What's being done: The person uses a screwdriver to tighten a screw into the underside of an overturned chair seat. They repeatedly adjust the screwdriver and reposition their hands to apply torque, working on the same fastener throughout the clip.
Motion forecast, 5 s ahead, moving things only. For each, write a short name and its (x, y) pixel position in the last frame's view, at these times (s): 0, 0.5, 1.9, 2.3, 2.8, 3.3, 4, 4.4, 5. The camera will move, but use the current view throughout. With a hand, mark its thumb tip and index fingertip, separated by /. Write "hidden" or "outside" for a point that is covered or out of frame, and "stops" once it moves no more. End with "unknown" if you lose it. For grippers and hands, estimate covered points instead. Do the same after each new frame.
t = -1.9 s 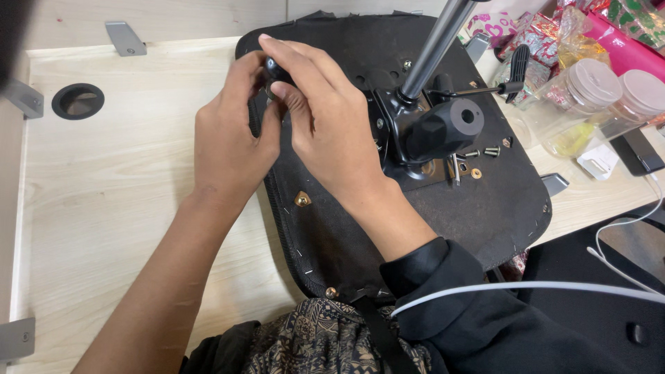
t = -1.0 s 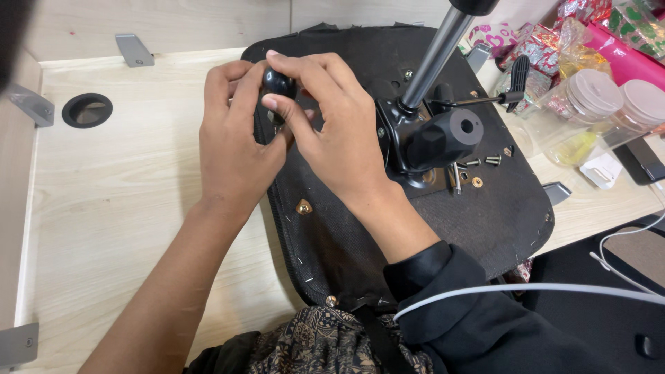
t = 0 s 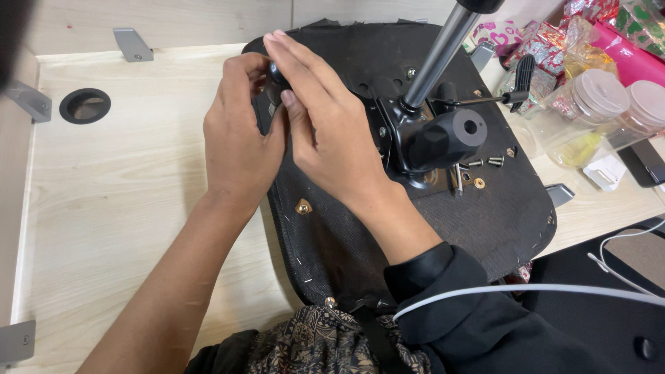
left hand: (290, 95)/(266, 61) (293, 93)/(269, 66) (286, 101)/(273, 59) (291, 83)/(262, 40) (281, 100)/(274, 48) (288, 105)/(272, 58) (288, 96)/(270, 55) (298, 99)/(248, 38) (294, 101)/(275, 42)
right hand: (285, 92)/(271, 44) (276, 92)/(280, 45) (282, 82)/(273, 47) (275, 88)/(273, 36) (268, 92)/(279, 45) (279, 89)/(275, 44) (291, 80)/(274, 48) (266, 88)/(284, 51) (274, 94)/(296, 60)

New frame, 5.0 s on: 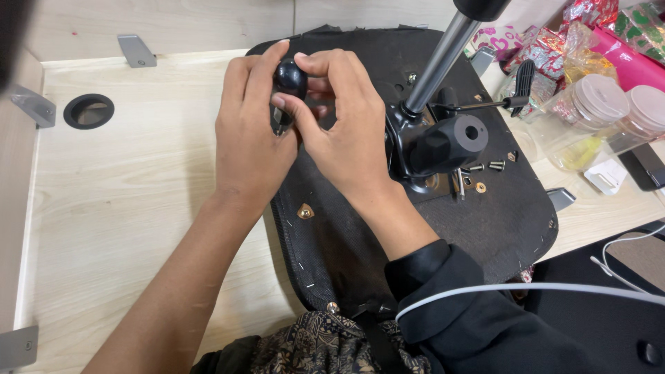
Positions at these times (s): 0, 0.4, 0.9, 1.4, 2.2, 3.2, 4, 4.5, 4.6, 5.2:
black-handled screwdriver: (289, 82) (289, 78) (288, 84) (289, 85) (288, 85) (299, 86) (280, 94) (294, 93) (295, 93) (300, 100)
left hand: (299, 107)/(281, 49) (298, 96)/(277, 58) (312, 98)/(274, 59) (289, 104)/(281, 59) (293, 105)/(280, 69) (303, 107)/(280, 61) (295, 102)/(276, 67) (297, 113)/(288, 74) (306, 110)/(287, 74) (299, 120)/(290, 70)
right hand: (280, 100)/(302, 67) (288, 94)/(286, 49) (273, 95)/(280, 51) (283, 91)/(283, 55) (280, 97)/(282, 51) (280, 108)/(300, 56) (290, 98)/(278, 66) (281, 106)/(288, 64) stops

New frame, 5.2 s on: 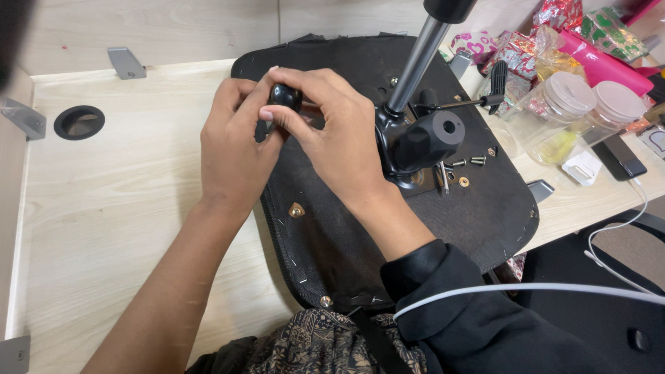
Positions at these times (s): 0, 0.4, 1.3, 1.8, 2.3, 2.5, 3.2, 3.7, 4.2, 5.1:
black-handled screwdriver: (284, 100) (278, 89) (271, 85) (268, 86) (271, 86) (270, 87) (272, 87) (279, 88) stops
left hand: (284, 121)/(273, 73) (288, 118)/(272, 71) (274, 102)/(253, 75) (270, 105)/(260, 62) (287, 113)/(262, 66) (280, 103)/(263, 62) (284, 103)/(264, 61) (279, 115)/(269, 63) (283, 114)/(264, 74) (280, 116)/(267, 72)
right hand: (265, 109)/(271, 68) (275, 100)/(272, 52) (253, 98)/(260, 52) (266, 101)/(269, 65) (269, 92)/(255, 58) (259, 103)/(266, 64) (268, 97)/(261, 52) (263, 98)/(271, 59) (273, 96)/(260, 60) (259, 103)/(276, 70)

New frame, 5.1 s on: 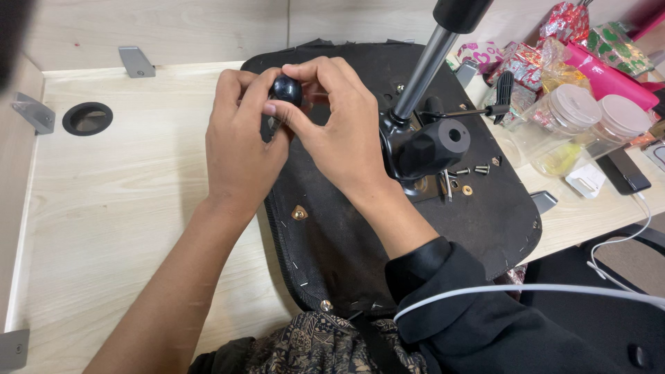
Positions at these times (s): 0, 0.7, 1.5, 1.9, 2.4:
left hand: (288, 118)/(277, 74) (293, 111)/(269, 66) (287, 103)/(272, 70) (289, 114)/(278, 72) (289, 112)/(278, 80)
right hand: (268, 104)/(286, 73) (275, 101)/(270, 62) (289, 89)/(268, 52) (254, 102)/(273, 63) (280, 105)/(273, 62)

